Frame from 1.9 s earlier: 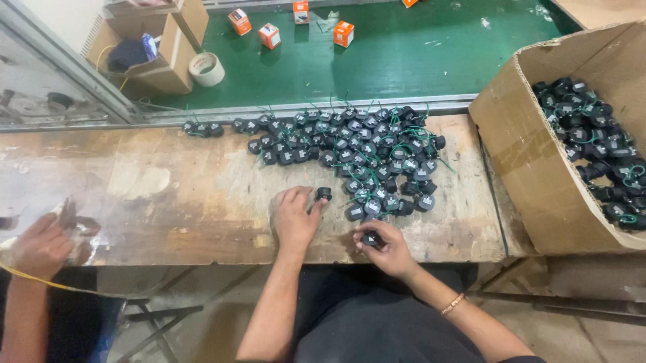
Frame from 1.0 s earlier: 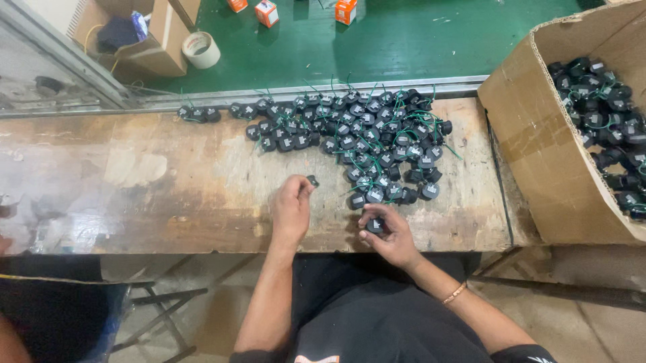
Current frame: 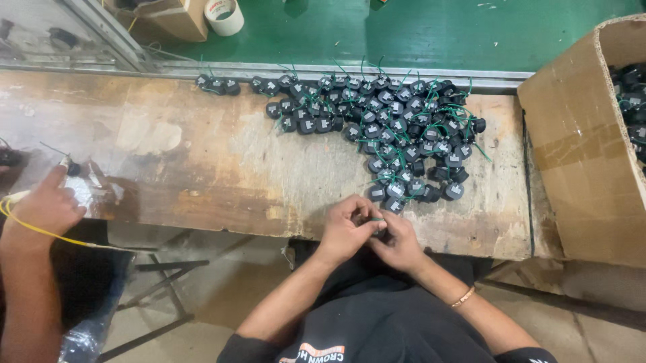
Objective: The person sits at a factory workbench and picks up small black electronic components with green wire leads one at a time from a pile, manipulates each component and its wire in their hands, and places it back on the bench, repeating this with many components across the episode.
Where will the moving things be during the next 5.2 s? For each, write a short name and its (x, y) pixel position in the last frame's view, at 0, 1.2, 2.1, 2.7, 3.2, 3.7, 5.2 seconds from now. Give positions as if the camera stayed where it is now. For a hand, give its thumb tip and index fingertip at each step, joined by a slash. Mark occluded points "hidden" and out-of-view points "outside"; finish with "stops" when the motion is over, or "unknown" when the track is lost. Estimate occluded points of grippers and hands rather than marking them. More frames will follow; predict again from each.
black component with green wire: (363, 219) (376, 236) (403, 233) hidden hidden hidden hidden
black component with green wire: hidden (332, 179) (310, 199) (396, 236) (411, 242) (410, 250) (404, 247)
black component with green wire: hidden hidden (336, 182) (336, 182) (336, 182) (336, 182) (391, 244)
left hand: (384, 221)/(370, 215) (336, 153)/(320, 125) (303, 191)/(299, 181) (392, 239)/(384, 231) (296, 187)/(293, 171) (317, 175)/(317, 169) (392, 236)/(399, 229)
right hand: (369, 238)/(372, 224) (365, 238)/(359, 233) (389, 243)/(385, 224) (383, 247)/(388, 234) (384, 250)/(398, 241) (383, 260)/(395, 253) (381, 254)/(387, 236)

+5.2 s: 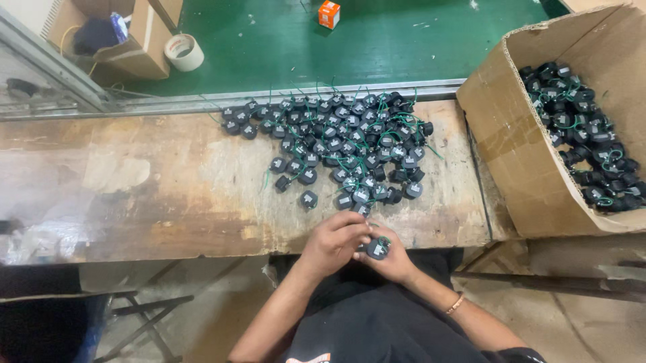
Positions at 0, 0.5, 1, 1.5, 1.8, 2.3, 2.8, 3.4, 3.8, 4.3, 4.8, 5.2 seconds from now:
black component with green wire: (378, 248) (378, 264) (638, 183) hidden hidden hidden hidden hidden hidden hidden hidden hidden
black component with green wire: (360, 245) (358, 262) (614, 178) hidden hidden hidden hidden hidden hidden hidden hidden hidden
black component with green wire: (309, 200) (309, 200) (307, 211) (284, 216) (319, 242) (361, 256) (360, 267) (360, 271) (367, 256) hidden hidden hidden
black component with green wire: (283, 184) (283, 184) (283, 184) (283, 184) (283, 184) (283, 184) (283, 184) (273, 198) (253, 211) (361, 256) (353, 260) (354, 256)
left hand: (361, 238)/(365, 230) (341, 247)/(329, 243) (318, 216)/(310, 202) (272, 214)/(277, 203) (309, 225)/(309, 219) (358, 254)/(345, 246) (270, 195)/(262, 174) (282, 200)/(273, 187) (248, 207)/(248, 196) (353, 240)/(359, 236) (317, 237)/(314, 231) (274, 191)/(278, 179)
right hand: (356, 258)/(360, 241) (357, 273)/(354, 253) (600, 179)/(640, 164) (560, 200)/(573, 201) (371, 249)/(376, 201) (347, 270)/(352, 255) (350, 274)/(336, 255) (352, 276)/(337, 266) (355, 265)/(344, 247) (346, 267)/(342, 250) (342, 271)/(342, 254) (342, 270)/(336, 230)

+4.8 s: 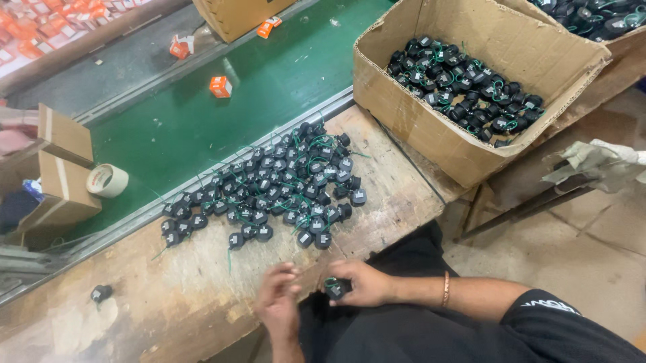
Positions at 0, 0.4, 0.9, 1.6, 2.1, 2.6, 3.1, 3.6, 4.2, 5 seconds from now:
black component with green wire: (336, 288) (336, 284) (339, 271) hidden hidden hidden hidden hidden hidden hidden
black component with green wire: (236, 240) (236, 240) (255, 278) (329, 282) (353, 267) (349, 273) (352, 270) (343, 282) (348, 287) hidden
black component with green wire: (249, 231) (249, 231) (249, 231) (249, 231) (249, 231) (248, 229) (251, 268) (327, 284) (329, 293) hidden
black component with green wire: (263, 233) (263, 233) (263, 233) (263, 233) (263, 233) (263, 233) (263, 233) (263, 233) (263, 233) (264, 253)
left hand: (297, 285)/(292, 280) (243, 261)/(241, 249) (235, 282)/(221, 279) (326, 276)/(314, 279) (229, 254)/(207, 252) (267, 246)/(252, 233) (245, 275)/(242, 261) (323, 265)/(322, 259) (325, 281)/(312, 282) (274, 247)/(266, 246)
right hand: (334, 304)/(326, 288) (333, 302)/(311, 268) (331, 291)/(315, 263) (330, 290)/(323, 276) (335, 286)/(339, 275) (332, 296)/(339, 283) (335, 290)/(339, 280) (329, 303)/(324, 281) (334, 306)/(325, 285) (439, 158)/(444, 145)

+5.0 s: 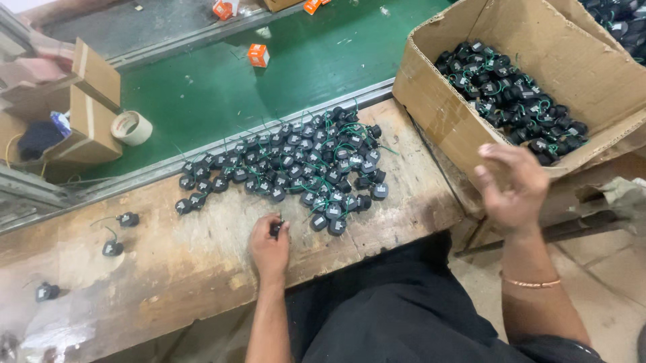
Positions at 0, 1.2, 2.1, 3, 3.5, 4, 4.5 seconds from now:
black component with green wire: (276, 228) (334, 258) (337, 247) hidden hidden hidden hidden
black component with green wire: (278, 194) (278, 194) (286, 247) (335, 261) (343, 252) (342, 250) (345, 247)
black component with green wire: hidden hidden hidden (248, 187) (248, 187) (249, 211) (250, 235)
black component with green wire: hidden hidden hidden (262, 188) (262, 188) (267, 189) (268, 208)
left hand: (285, 225)/(278, 222) (299, 240)/(294, 241) (278, 234)/(276, 230) (331, 260)/(325, 253) (338, 248)/(332, 241) (270, 195)/(256, 176) (264, 230)/(251, 223)
right hand: (475, 166)/(485, 154) (326, 274)/(324, 261) (327, 264)/(317, 228) (326, 272)/(322, 261) (334, 261)/(330, 254) (334, 258)/(324, 256) (336, 253)/(327, 250)

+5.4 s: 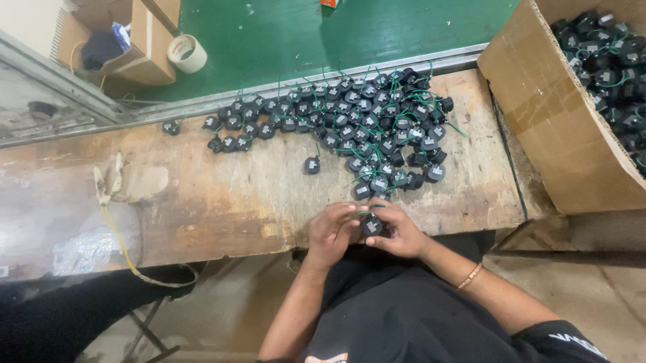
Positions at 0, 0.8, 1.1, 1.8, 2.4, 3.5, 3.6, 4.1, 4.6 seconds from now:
black component with green wire: (371, 226) (382, 230) (384, 238) (389, 233) (390, 227) (387, 240) (388, 241) (381, 242) (386, 238)
black component with green wire: (171, 128) (171, 128) (171, 128) (244, 182) (367, 211) (369, 238) (366, 242) (359, 242) (363, 238)
black component with green wire: hidden hidden hidden hidden (160, 139) (160, 139) (160, 139) (160, 139) (199, 159)
left hand: (357, 218)/(353, 206) (351, 226)/(336, 213) (168, 134)/(136, 121) (254, 178)/(239, 165) (392, 222)/(368, 202) (365, 229)/(358, 226) (358, 234)/(351, 223) (180, 143)/(132, 141) (185, 151)/(175, 148)
right hand: (367, 244)/(368, 225) (368, 248)/(371, 229) (363, 252)/(371, 239) (367, 247)/(374, 234) (367, 233)/(369, 211) (366, 251)/(361, 227) (367, 253)/(362, 232) (363, 257)/(356, 237) (364, 255)/(357, 231)

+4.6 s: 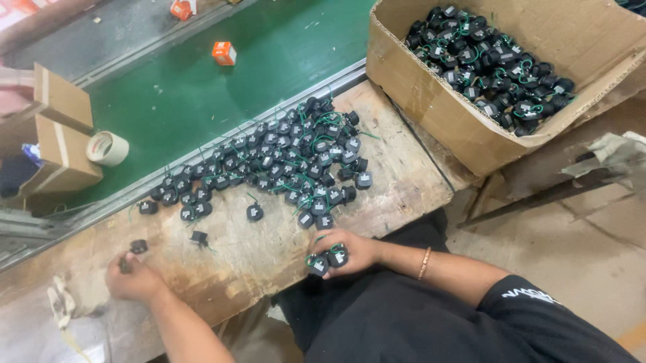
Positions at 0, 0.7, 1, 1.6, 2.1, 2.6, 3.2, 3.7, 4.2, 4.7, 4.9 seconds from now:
black component with green wire: (337, 256) (344, 226) (344, 235) (351, 224) (436, 200) hidden hidden hidden hidden hidden hidden
black component with green wire: (318, 264) (327, 222) (326, 232) (333, 220) (415, 188) hidden hidden hidden hidden hidden hidden
black component with green wire: (138, 247) (317, 240) (313, 243) (325, 240) (397, 201) hidden hidden hidden hidden hidden hidden
black component with green wire: (254, 213) (254, 213) (254, 213) (254, 213) (254, 213) (254, 213) (261, 213) (281, 244) (305, 247) (305, 253) (309, 253)
left hand: (125, 244)/(113, 245) (306, 232)/(305, 227) (315, 244)/(302, 241) (246, 244)/(249, 239) (267, 242)/(270, 235) (272, 235)/(267, 229) (276, 220)/(258, 205) (274, 235)/(269, 233) (295, 241)/(296, 235) (303, 246)/(295, 243) (265, 224)/(262, 217)
right hand: (326, 279)/(312, 259) (328, 244)/(315, 221) (323, 255)/(315, 230) (339, 243)/(324, 217) (404, 217)/(401, 189) (474, 102)/(490, 61) (330, 293)/(302, 281) (308, 261)/(292, 226) (307, 261)/(295, 237) (307, 265)/(301, 249) (309, 269)/(299, 253)

